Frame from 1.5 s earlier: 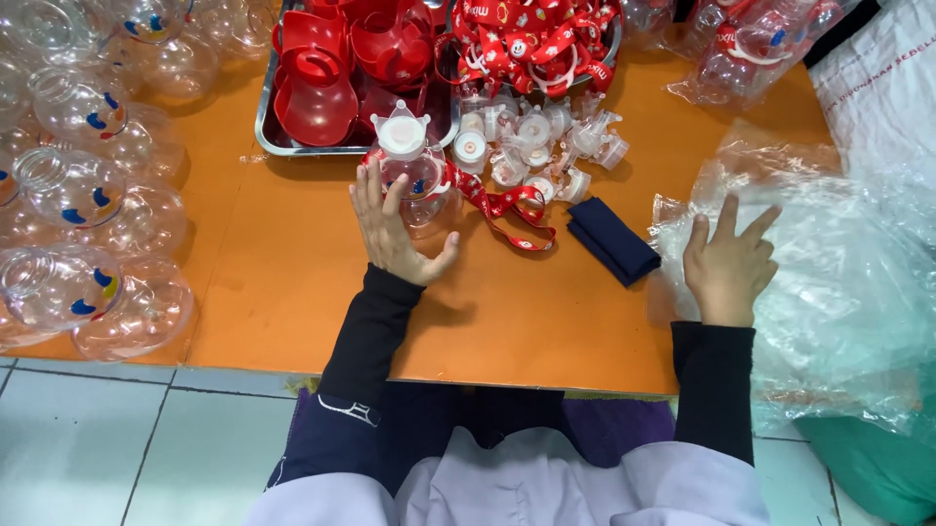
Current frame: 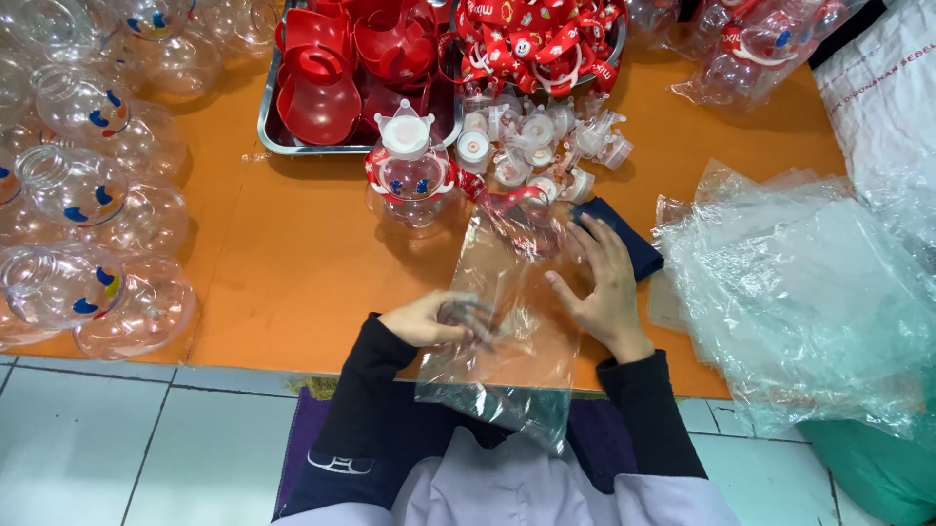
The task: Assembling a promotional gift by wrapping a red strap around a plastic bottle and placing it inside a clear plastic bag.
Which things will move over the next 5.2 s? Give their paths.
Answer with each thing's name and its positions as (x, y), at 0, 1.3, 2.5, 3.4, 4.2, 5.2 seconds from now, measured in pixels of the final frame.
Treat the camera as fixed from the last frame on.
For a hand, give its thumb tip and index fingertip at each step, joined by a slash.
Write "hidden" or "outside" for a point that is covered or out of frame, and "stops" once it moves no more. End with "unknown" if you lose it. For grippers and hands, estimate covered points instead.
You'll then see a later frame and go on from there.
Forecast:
clear snowman bottle with white crown lid and red strap: (411, 175) (411, 175) (418, 179) (678, 191) (592, 247) (537, 273)
clear plastic bag: (505, 329) (423, 302) (406, 253) stops
left hand: (472, 335)/(499, 313) (438, 332)/(423, 282) (485, 337)/(458, 286) (462, 292)/(427, 238) (550, 304)/(523, 202) (496, 297)/(526, 230)
right hand: (544, 273)/(567, 223) (548, 281)/(557, 282) (410, 233)/(426, 157) (607, 237)/(659, 202) (561, 304)/(605, 243) (602, 173)/(535, 194)

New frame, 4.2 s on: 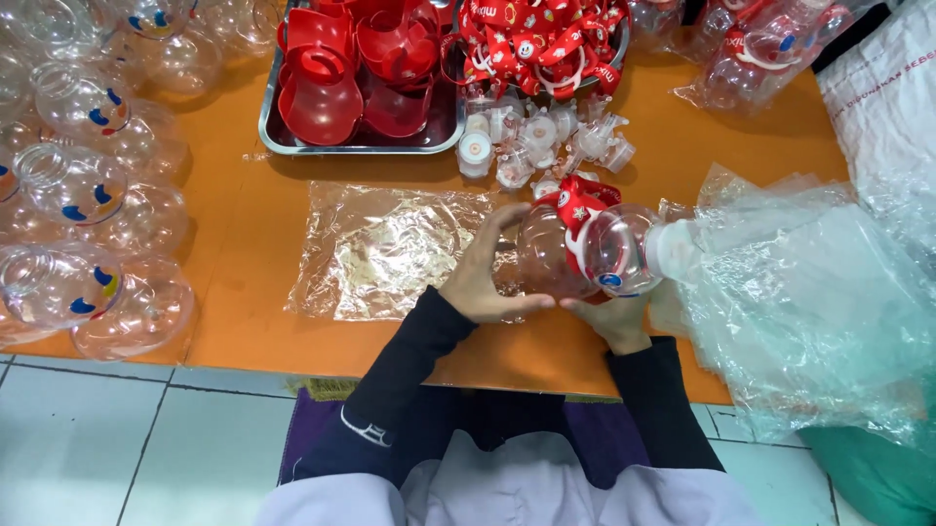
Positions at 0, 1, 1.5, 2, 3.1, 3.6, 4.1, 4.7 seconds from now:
clear snowman bottle with white crown lid and red strap: (592, 250) (538, 276) (507, 225) (483, 198) (520, 229) (531, 240) (540, 254) (582, 220)
left hand: (550, 308)/(524, 205) (496, 300)/(527, 232) (473, 252)/(481, 185) (467, 245)/(439, 183) (494, 272)/(470, 198) (498, 269)/(478, 198) (518, 298)/(500, 215) (463, 239)/(450, 196)
right hand: (561, 307)/(606, 246) (603, 176)/(535, 197) (589, 238)/(548, 222) (579, 266)/(569, 273) (584, 176)/(562, 233) (571, 284)/(580, 235) (579, 252)/(578, 207) (586, 214)/(571, 194)

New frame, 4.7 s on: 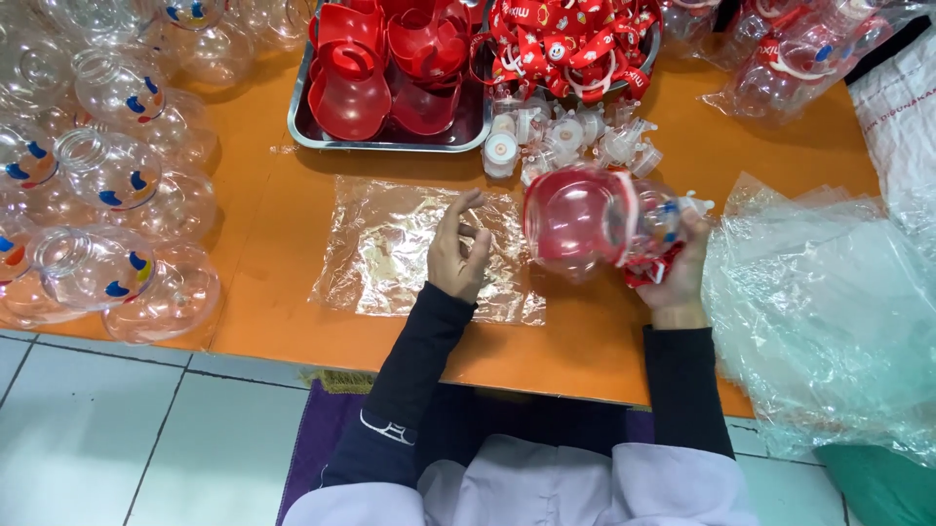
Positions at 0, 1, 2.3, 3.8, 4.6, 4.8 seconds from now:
clear snowman bottle with white crown lid and red strap: (607, 221) (584, 227) (577, 237) stops
left hand: (486, 235)/(475, 192) (505, 240)/(503, 236) (510, 243)/(512, 233) (519, 295)/(535, 205) (537, 300)/(553, 213) (545, 300)/(558, 212)
right hand: (614, 213)/(598, 194) (668, 214)/(621, 233) (658, 219)/(613, 233) (641, 222)/(611, 223) (645, 217)/(609, 228) (644, 225)/(611, 232)

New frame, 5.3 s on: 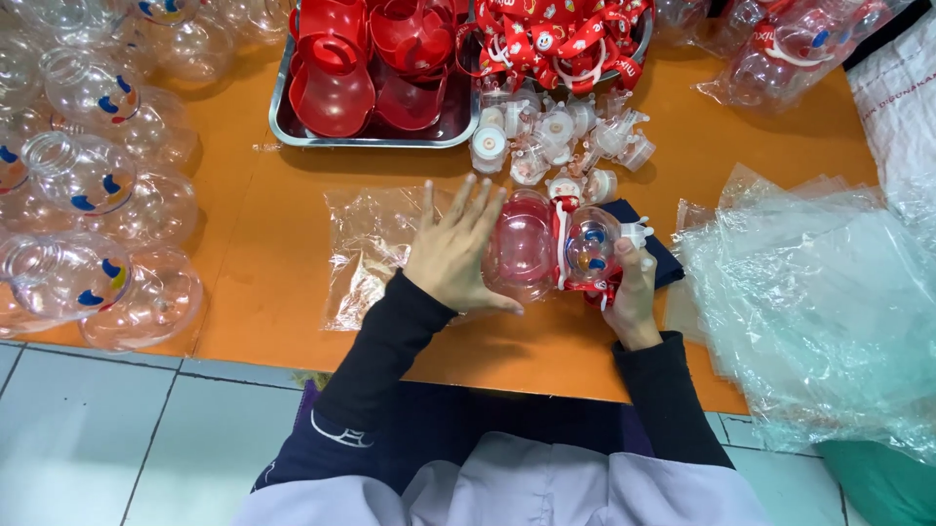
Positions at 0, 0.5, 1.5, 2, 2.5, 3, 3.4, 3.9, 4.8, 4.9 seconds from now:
clear snowman bottle with white crown lid and red strap: (559, 244) (560, 247) (560, 248) (564, 254) (567, 256) (564, 257) (571, 256) (606, 215) (560, 227) (567, 229)
clear plastic bag: (431, 253) (429, 263) (433, 272) (434, 290) (439, 275) (438, 276) (444, 269) (455, 171) (446, 243) (450, 236)
left hand: (524, 315)/(505, 189) (533, 313)/(512, 195) (495, 204)/(500, 220) (496, 191)/(507, 195) (516, 198)/(503, 228) (513, 199)/(500, 228) (523, 195)/(514, 224) (544, 362)/(548, 339) (587, 260)/(565, 226) (587, 293)/(539, 263)
right hand: (623, 229)/(601, 237) (617, 235)/(596, 233) (629, 241)/(600, 217) (635, 244)/(604, 214) (638, 258)/(612, 214) (634, 261)/(610, 216) (638, 258)/(612, 215) (706, 214)/(636, 228) (638, 224)/(594, 220) (646, 225)/(601, 214)

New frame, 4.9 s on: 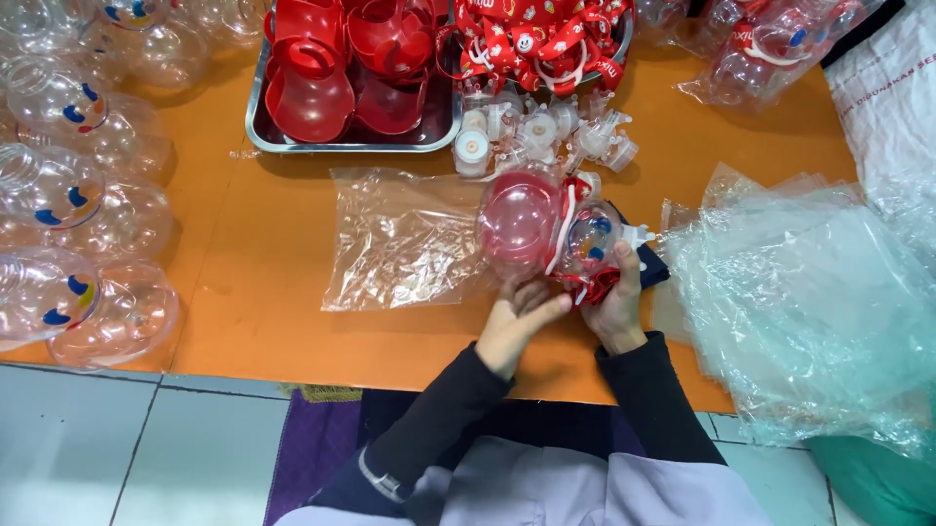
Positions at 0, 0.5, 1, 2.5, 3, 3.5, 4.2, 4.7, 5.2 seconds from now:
clear snowman bottle with white crown lid and red strap: (553, 231) (550, 234) (545, 242) (542, 254) (537, 252) (530, 256) (533, 257) (540, 237) (512, 244)
clear plastic bag: (436, 240) (439, 246) (432, 237) (434, 251) (432, 245) (431, 250) (432, 249) (431, 202) (410, 213)
left hand: (574, 296)/(527, 265) (466, 188)/(467, 158) (505, 198)/(512, 172) (508, 224)/(523, 196) (505, 209)/(506, 187) (513, 218)/(513, 194) (526, 219)/(523, 196) (505, 305)/(497, 297) (474, 247)/(463, 226)
right hand: (632, 226)/(587, 215) (613, 244)/(599, 206) (609, 256)/(596, 215) (602, 265)/(589, 215) (593, 270)/(585, 216) (581, 275)/(576, 218) (583, 268)/(579, 214) (611, 243)/(587, 226) (602, 269)/(567, 246)

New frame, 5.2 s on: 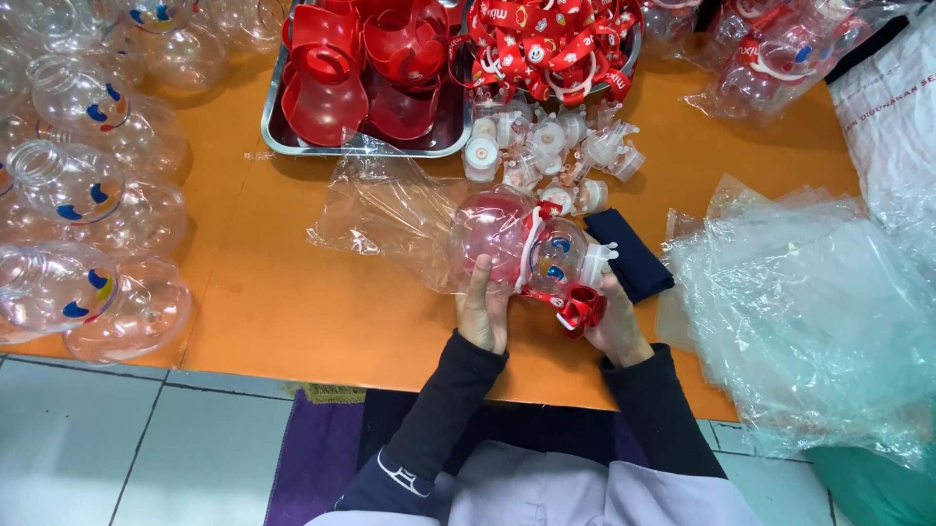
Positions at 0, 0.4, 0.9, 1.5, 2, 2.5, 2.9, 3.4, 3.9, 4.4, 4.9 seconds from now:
clear snowman bottle with white crown lid and red strap: (524, 248) (517, 248) (513, 242) (521, 242) (525, 253) (524, 259) (520, 253) (521, 257) (537, 236) (526, 228) (527, 232)
clear plastic bag: (424, 216) (415, 210) (423, 233) (442, 229) (439, 234) (443, 233) (442, 227) (441, 230) (442, 194) (437, 179) (435, 191)
left hand: (486, 251)/(475, 231) (493, 262)/(467, 234) (513, 262)/(492, 235) (483, 272)/(477, 264) (513, 213)/(516, 189) (540, 229)/(537, 210) (508, 204)/(502, 184) (515, 211)/(510, 189) (456, 277)/(439, 269) (491, 233)/(465, 199) (502, 239)/(482, 210)
right hand: (612, 275)/(577, 252) (574, 270)/(576, 248) (568, 267)/(566, 263) (562, 274)/(581, 247) (556, 280)/(574, 247) (558, 283)/(575, 250) (556, 284)/(578, 249) (556, 284)/(576, 251) (597, 261)/(597, 249) (590, 259)/(581, 259) (598, 264)/(588, 264)

